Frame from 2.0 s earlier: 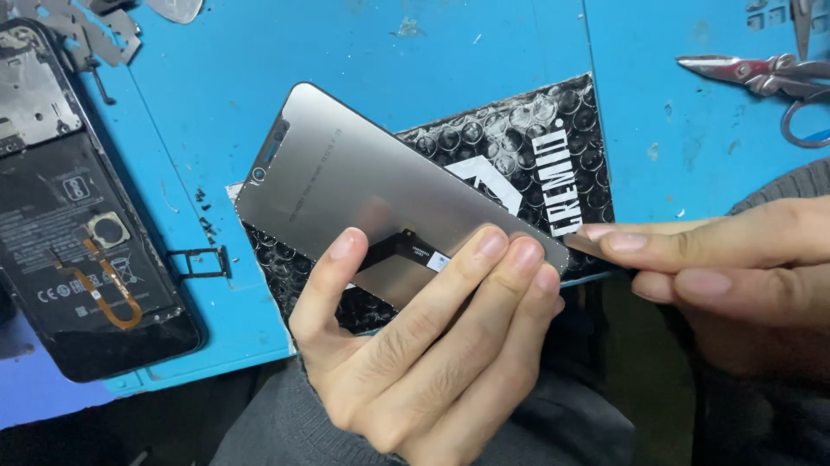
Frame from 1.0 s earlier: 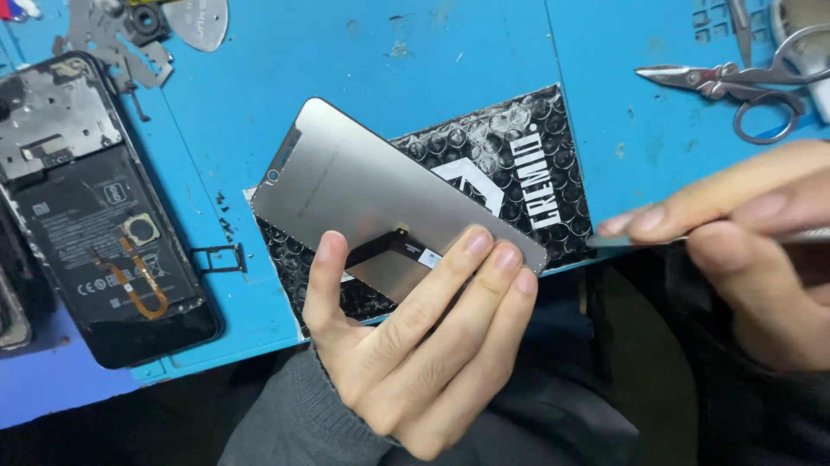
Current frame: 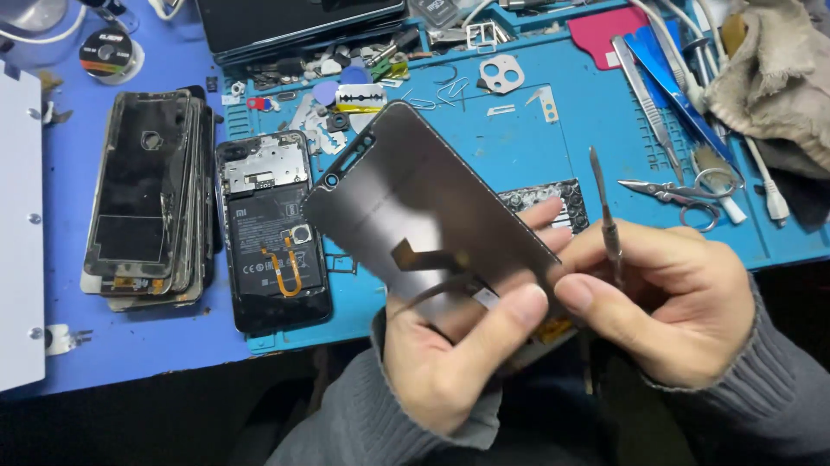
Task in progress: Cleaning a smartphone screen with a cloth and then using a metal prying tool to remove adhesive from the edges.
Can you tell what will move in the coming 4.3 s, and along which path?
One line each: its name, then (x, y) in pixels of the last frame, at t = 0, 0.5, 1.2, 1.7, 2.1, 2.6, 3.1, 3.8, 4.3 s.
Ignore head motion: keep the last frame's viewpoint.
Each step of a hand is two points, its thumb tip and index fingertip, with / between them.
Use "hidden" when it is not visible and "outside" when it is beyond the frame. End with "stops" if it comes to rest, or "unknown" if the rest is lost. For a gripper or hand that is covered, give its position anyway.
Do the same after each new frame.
smartphone screen panel with silver back: (438, 233) (412, 203) (396, 191) (387, 191) (398, 186) (395, 183) (393, 182) (391, 189) (386, 189)
metal prying tool: (612, 252) (641, 221) (678, 181) (662, 162) (642, 197) (631, 224) (631, 221) (627, 233) (629, 239)
left hand: (526, 298)/(533, 219) (470, 227)/(462, 178) (457, 203)/(433, 157) (489, 220)/(457, 167) (482, 216)/(487, 193) (479, 215)/(494, 205) (483, 218)/(496, 225) (486, 227)/(491, 229) (483, 227)/(481, 216)
right hand: (567, 284)/(555, 274) (719, 180)/(750, 80) (751, 189)/(661, 177) (649, 155)/(639, 167) (615, 193)/(625, 184) (623, 201)/(586, 220) (610, 212)/(574, 220) (612, 260)/(606, 227) (598, 235)/(572, 224)

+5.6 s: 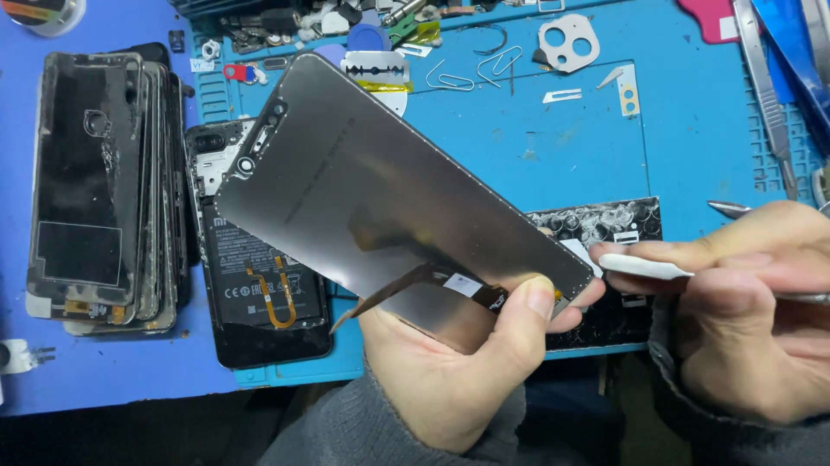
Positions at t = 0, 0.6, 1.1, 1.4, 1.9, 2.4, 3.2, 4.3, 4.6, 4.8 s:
smartphone screen panel with silver back: (399, 217) (401, 217) (405, 213) (413, 210) (415, 208) (432, 227) (431, 217) stops
metal prying tool: (772, 293) (768, 313) (769, 309) (766, 318) (701, 286) (638, 255) (583, 276) (673, 220) (692, 238) (710, 233)
left hand: (547, 291)/(522, 262) (552, 294)/(530, 270) (546, 290)/(549, 289) (546, 290)/(551, 287) (553, 293)/(552, 272) (552, 290)/(548, 273) (551, 286)/(550, 286) (546, 283)/(532, 258) (547, 286)/(531, 269) (544, 283)/(527, 269)
right hand: (724, 267)/(701, 257) (704, 280)/(688, 303) (670, 268)/(611, 265) (650, 282)/(588, 277) outside/(753, 244) (612, 287)/(596, 266) (600, 283)/(603, 252) (651, 256)/(661, 278) (671, 264)/(681, 281) (692, 267)/(705, 282)

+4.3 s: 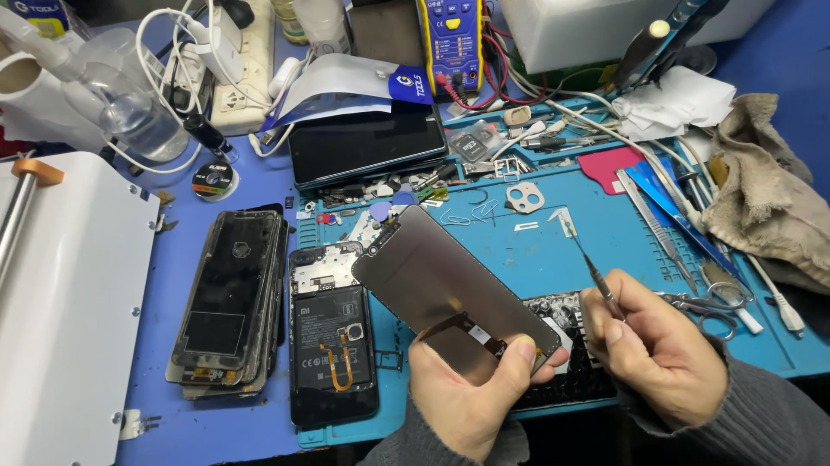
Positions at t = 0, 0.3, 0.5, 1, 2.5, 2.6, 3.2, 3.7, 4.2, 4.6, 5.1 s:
smartphone screen panel with silver back: (454, 300) (454, 300) (451, 300) (449, 301) (447, 297) (450, 302) (451, 312) (452, 318) (455, 310) (452, 300) (453, 297)
metal prying tool: (610, 298) (623, 309) (631, 303) (675, 290) (623, 314) (615, 312) (696, 243) (697, 300) (672, 336) (674, 342) (671, 348)
left hand: (529, 338)/(520, 327) (528, 337)/(520, 332) (526, 336)/(517, 332) (522, 338)/(512, 328) (515, 336)/(508, 321) (507, 333)/(502, 313) (512, 337)/(511, 305) (507, 332)/(497, 289) (507, 328)/(502, 302) (506, 325)/(503, 307) (503, 320)/(500, 302)
right hand: (601, 323)/(614, 340) (614, 326)/(627, 341) (624, 325)/(641, 339) (664, 315)/(663, 336) (575, 337)/(561, 324) (565, 340)/(556, 333) (671, 260)/(635, 300) (619, 322)/(634, 309) (609, 336)/(633, 325) (617, 331)/(639, 328) (614, 333)/(634, 337)

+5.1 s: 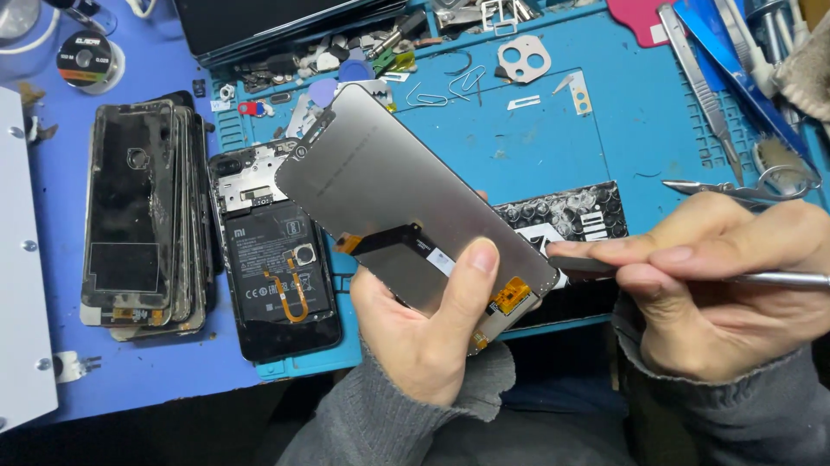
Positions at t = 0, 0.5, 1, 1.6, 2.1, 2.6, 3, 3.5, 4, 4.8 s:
smartphone screen panel with silver back: (415, 217) (411, 216) (407, 228) (418, 233) (429, 239) stops
metal prying tool: (713, 273) (712, 281) (749, 280) (724, 301) (714, 316) (708, 320) (702, 322) (698, 333) (692, 335) (701, 340)
left hand: (483, 248)/(481, 220) (485, 248)/(482, 245) (488, 262)/(461, 233) (479, 254)/(445, 235) (487, 259)/(467, 245) (488, 260)/(455, 233) (486, 263)/(461, 236) (489, 265)/(441, 232) (490, 268)/(455, 240) (485, 265)/(444, 236)
right hand: (632, 254)/(660, 258) (631, 247)/(624, 272) (657, 253)/(679, 285) (610, 286)/(649, 283) (599, 294)/(640, 297) (603, 294)/(641, 301) (603, 299)/(639, 306) (606, 335)/(643, 313) (597, 329)/(634, 312) (603, 328)/(635, 316)

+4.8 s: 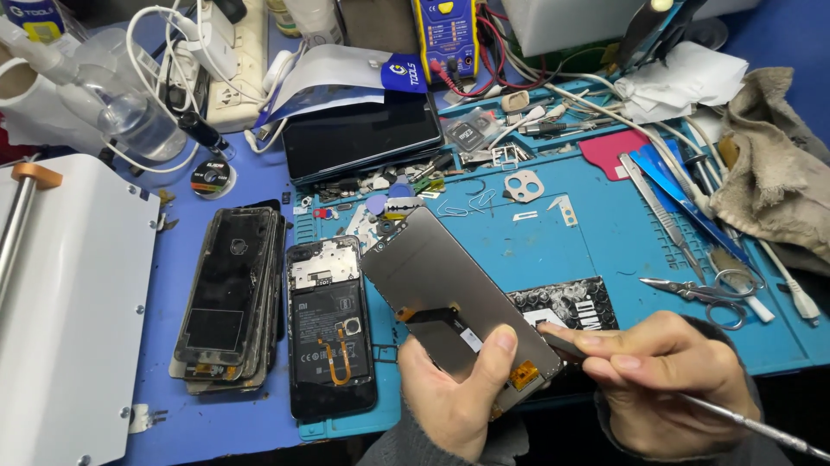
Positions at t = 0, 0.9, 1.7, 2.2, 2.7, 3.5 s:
smartphone screen panel with silver back: (460, 309) (452, 299) stops
metal prying tool: (674, 393) (684, 403) (682, 401) (688, 408) (672, 397) (661, 382)
left hand: (504, 334)/(469, 312) (500, 325)/(495, 313) (502, 325)/(502, 319) stops
right hand: (600, 387)/(621, 372) (611, 378)/(578, 353) (615, 387)/(587, 353) (630, 396)/(605, 354) (602, 387)/(581, 347) (584, 371)/(607, 356)

